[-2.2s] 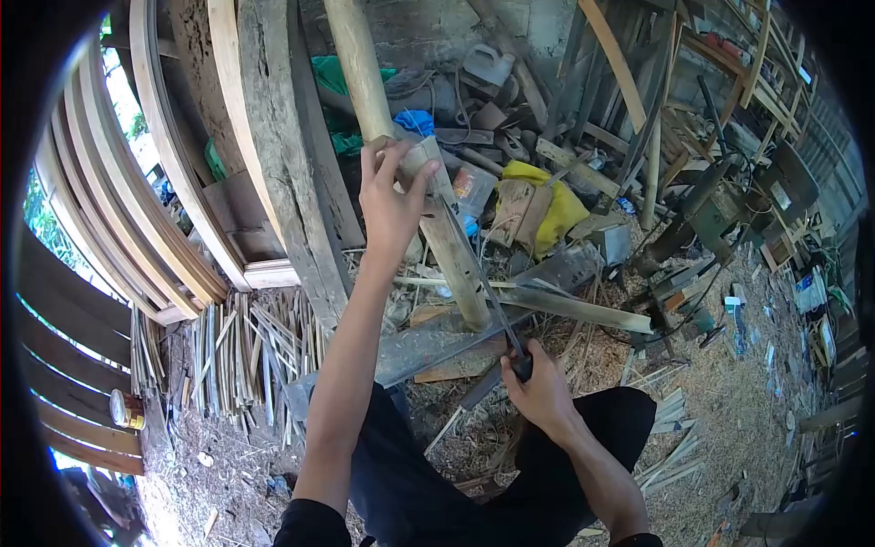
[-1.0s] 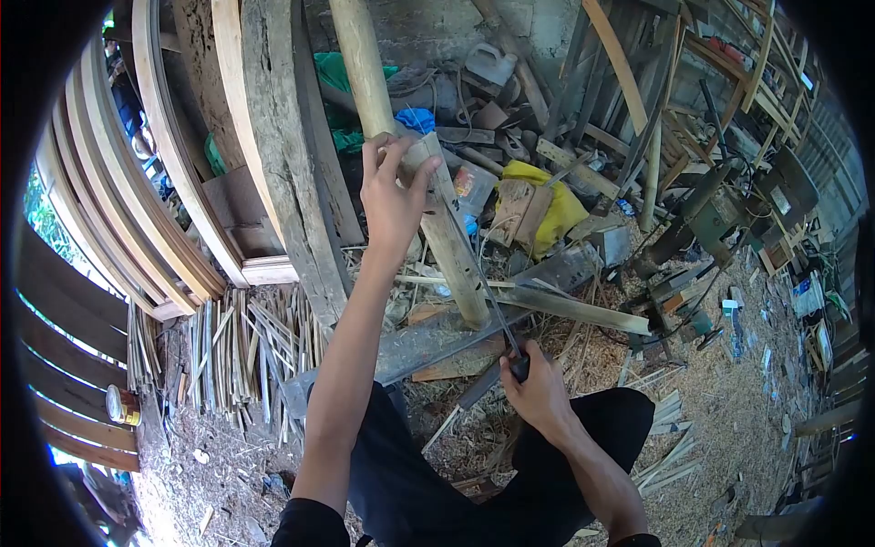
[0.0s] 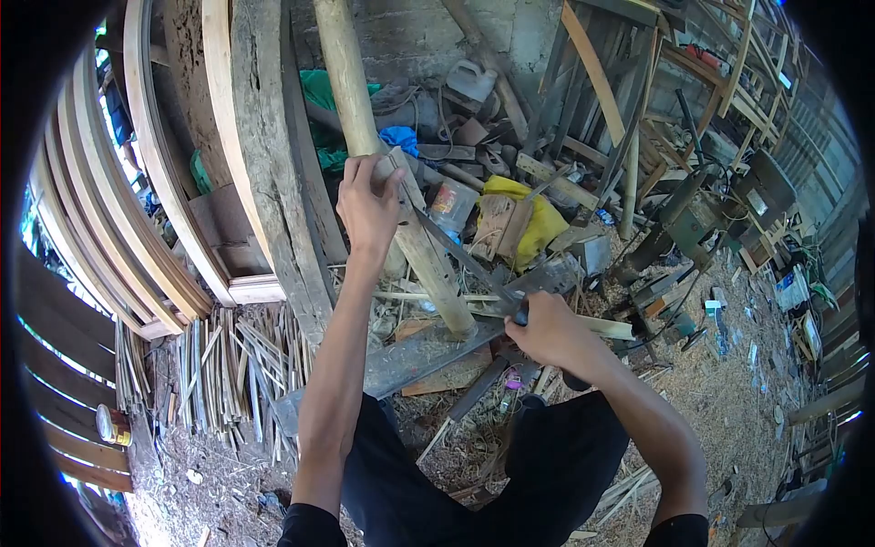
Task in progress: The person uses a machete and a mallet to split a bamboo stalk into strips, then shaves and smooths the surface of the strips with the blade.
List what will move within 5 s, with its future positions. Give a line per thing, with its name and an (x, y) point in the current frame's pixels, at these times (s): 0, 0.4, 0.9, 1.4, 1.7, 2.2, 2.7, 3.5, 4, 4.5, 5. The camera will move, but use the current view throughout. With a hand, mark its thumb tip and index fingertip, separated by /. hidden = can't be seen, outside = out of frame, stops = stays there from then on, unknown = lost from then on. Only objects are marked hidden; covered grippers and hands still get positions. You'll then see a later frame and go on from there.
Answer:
black-handled machete: (479, 271) (482, 253) (534, 265) (518, 242) (504, 240) (517, 271) (478, 272) (424, 267) (416, 270) (414, 304) (428, 306)
hatchet with dark wooden handle: (480, 387) (480, 387) (480, 387) (480, 387) (480, 387) (480, 387) (480, 387) (479, 383) (555, 281) (484, 289) (522, 218)
short split bamboo stalk: (427, 253) (431, 251) (464, 247) (462, 244) (457, 246) (487, 250) (485, 232) (434, 244) (435, 247) (440, 259) (448, 262)
left hand: (398, 174)/(381, 161) (417, 162)/(397, 150) (459, 161)/(459, 152) (451, 148)/(451, 140) (441, 151)/(443, 144) (494, 162)/(497, 145) (474, 302)/(458, 297) (388, 314)/(382, 338) (378, 315)/(372, 326) (372, 333)/(358, 331) (403, 346)/(381, 333)
right hand: (508, 332)/(524, 328) (535, 306)/(553, 294) (547, 300)/(565, 317) (554, 275)/(558, 270) (537, 277)/(543, 273) (519, 294)/(526, 300) (471, 282)/(482, 283) (480, 367)/(475, 375) (528, 298)/(532, 302) (489, 322)/(500, 290) (510, 302)/(528, 282)

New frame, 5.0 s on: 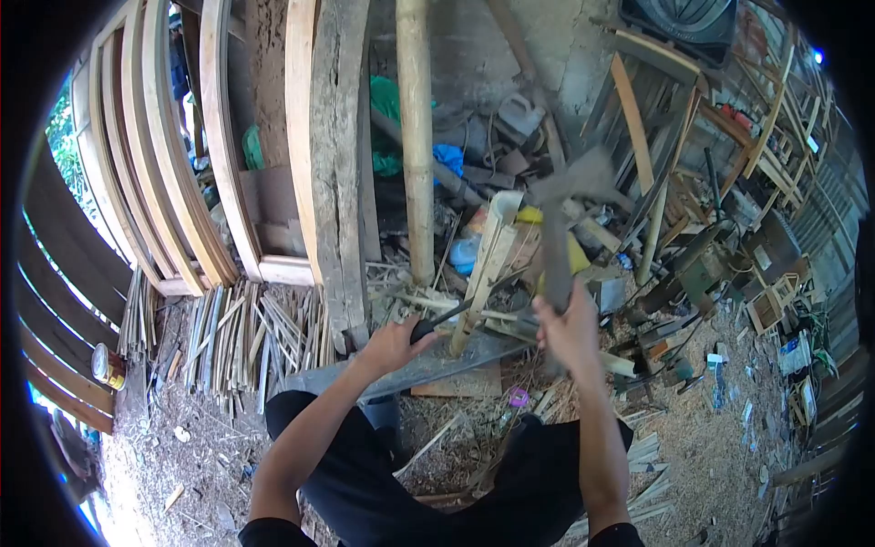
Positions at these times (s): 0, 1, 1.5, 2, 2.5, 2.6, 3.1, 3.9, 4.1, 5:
black-handled machete: (461, 306) (445, 325) (449, 332) (446, 337) (445, 342) (445, 343) (447, 343) (457, 354) (450, 351) (457, 371)
hatchet with dark wooden handle: (558, 239) (532, 238) (500, 316) (492, 337) (538, 245) (510, 293) (519, 285) (504, 358) (533, 358) (540, 361)
short split bamboo stalk: (485, 271) (475, 263) (478, 269) (481, 262) (476, 262) (480, 261) (483, 264) (527, 299) (487, 260) (491, 263)
thin bamboo strip: hidden hidden hidden hidden hidden hidden hidden (544, 307) (512, 270) (533, 271)
left hand: (433, 337)/(414, 323) (434, 345)/(415, 338) (437, 352)/(419, 341) (438, 356)/(420, 344) (437, 360)/(420, 348) (438, 358)/(420, 348) (441, 360)/(423, 349) (447, 369)/(432, 358) (445, 365)/(432, 354) (458, 386)/(454, 370)
right hand: (536, 308)/(553, 295) (517, 289)/(537, 274) (498, 348)/(511, 331) (485, 362)/(502, 340) (511, 286)/(531, 276) (497, 329)/(518, 310) (502, 330)/(509, 320) (492, 361)/(498, 357) (518, 379)/(532, 372) (455, 368)/(451, 373)

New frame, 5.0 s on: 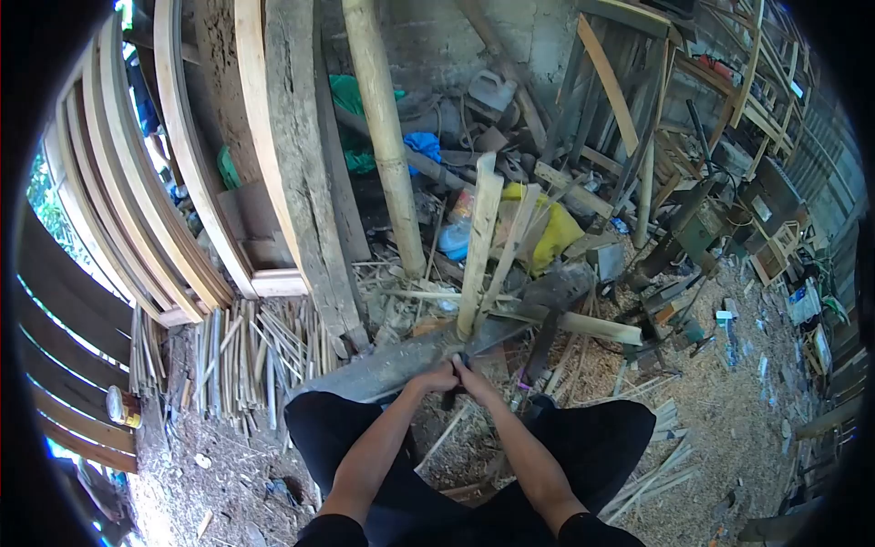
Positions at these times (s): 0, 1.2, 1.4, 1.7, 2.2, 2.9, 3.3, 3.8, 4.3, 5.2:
black-handled machete: (458, 361) (440, 364) (448, 364) (456, 343) (459, 342) (478, 352) (493, 367) (480, 332) (475, 226) (462, 205)
short split bamboo stalk: (479, 246) (390, 306) (399, 300) (398, 258) (425, 251) (380, 254) (396, 247) (401, 249) (413, 250) (443, 257)
thin bamboo strip: (507, 254) (386, 268) (387, 260) (397, 231) (427, 239) (470, 301) (470, 301) (470, 301) hidden hidden
left hand: (462, 376)/(457, 360) (407, 296)/(400, 297) (406, 291)/(401, 295) (413, 261)/(400, 258) (446, 281)/(410, 259) (412, 286)/(385, 256) (429, 283)/(406, 254) (424, 291)/(400, 256) (444, 280)/(416, 246) (479, 271)/(432, 240)
right hand: (455, 359)/(453, 364) (453, 403)/(463, 390) (458, 399)/(467, 388) (469, 385)/(476, 372) (471, 368)/(478, 359) (471, 393)/(478, 386) (474, 387)/(476, 391) (481, 359)/(486, 356) (487, 290)/(494, 288) (491, 296)/(503, 274)

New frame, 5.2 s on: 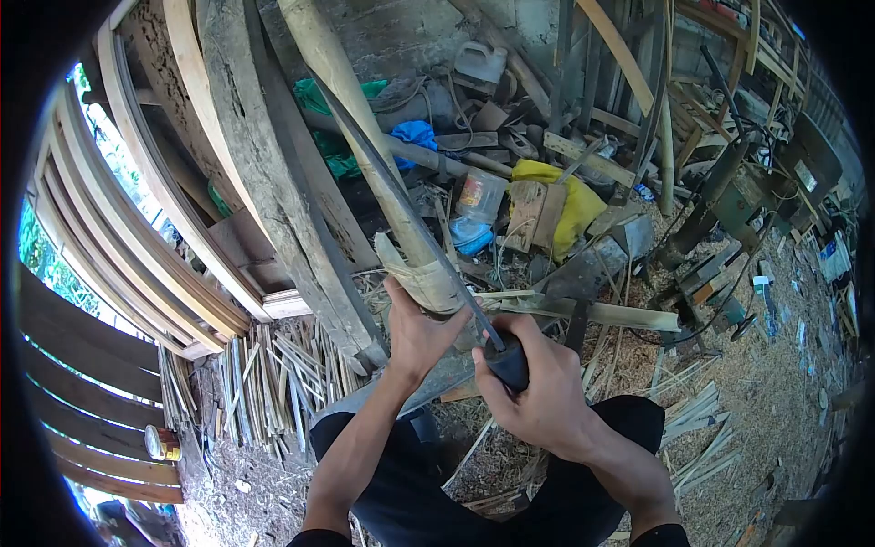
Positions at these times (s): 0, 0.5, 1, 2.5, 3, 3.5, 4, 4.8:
black-handled machete: (427, 239) (420, 271) (425, 276) (438, 211) (435, 219) (484, 207) (472, 244) (518, 268)
short split bamboo stalk: (428, 291) (416, 296) (414, 293) (450, 277) (449, 278) (467, 266) (459, 282) (485, 263)
left hand: (475, 302)/(412, 271) (476, 311)/(414, 281) (475, 312)/(415, 285) (477, 329)/(421, 281) (476, 320)/(424, 282) (489, 318)/(448, 287) (466, 332)/(442, 293) (486, 327)/(463, 293)
right hand: (479, 360)/(494, 328) (468, 367)/(481, 328) (468, 372)/(482, 328) (468, 316)/(490, 285) (478, 335)/(504, 300) (513, 288)/(533, 260) (493, 322)/(513, 285) (529, 306)/(546, 279)

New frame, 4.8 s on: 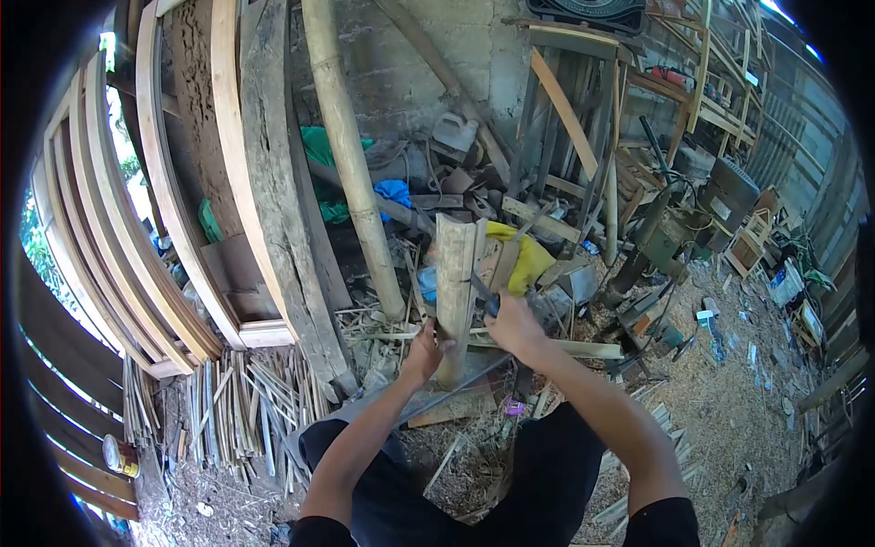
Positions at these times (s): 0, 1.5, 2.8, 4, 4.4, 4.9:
black-handled machete: (481, 290) (471, 330) (433, 368) (421, 343) (419, 361) (411, 374)
hatchet with dark wooden handle: (527, 354) (527, 354) (527, 354) (523, 324) (464, 312) (441, 383)
short split bamboo stalk: (454, 294) (447, 284) (405, 296) (411, 307) (428, 305) (411, 314)
thin bamboo strip: (476, 273) (465, 270) (419, 279) (423, 304) (441, 315) (421, 326)
left hand: (454, 345)/(435, 318) (470, 274)/(436, 259) (432, 334)/(396, 334) (400, 379)/(394, 378) (409, 377)/(400, 377) (402, 397)/(391, 387)
right hand: (490, 317)/(502, 299) (488, 339)/(487, 333) (423, 372)/(430, 365) (520, 339)/(520, 347) (462, 368)/(469, 370) (443, 407)/(451, 414)

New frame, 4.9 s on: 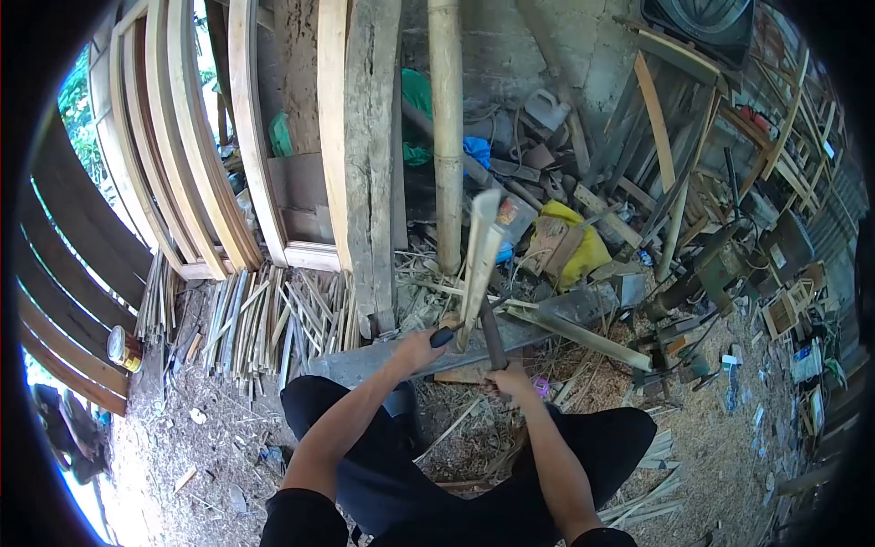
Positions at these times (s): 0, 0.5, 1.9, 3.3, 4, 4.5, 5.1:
black-handled machete: (461, 325) (472, 323) (468, 335) (468, 340) (487, 341) (491, 335) (498, 333)
hatchet with dark wooden handle: (494, 339) (564, 227) (505, 341) (568, 328) (568, 338) stops
short split bamboo stalk: (477, 267) (504, 264) (505, 267) (483, 259) (495, 252) (484, 240) (488, 245)
thin bamboo strip: (484, 280) (518, 280) (519, 286) (499, 280) (519, 253) (505, 235) (531, 237)
left hand: (446, 346)/(436, 334) (451, 349)/(447, 334) (450, 356)/(442, 346) (454, 360)/(444, 353) (493, 246)/(446, 200) (509, 230)/(478, 203) (520, 228)/(492, 211)
right hand: (485, 365)/(490, 374) (523, 292)/(530, 305) (498, 365)/(499, 372) (558, 345)/(580, 337) (477, 362)/(488, 359) (496, 355)/(504, 345) (511, 349)/(512, 338)

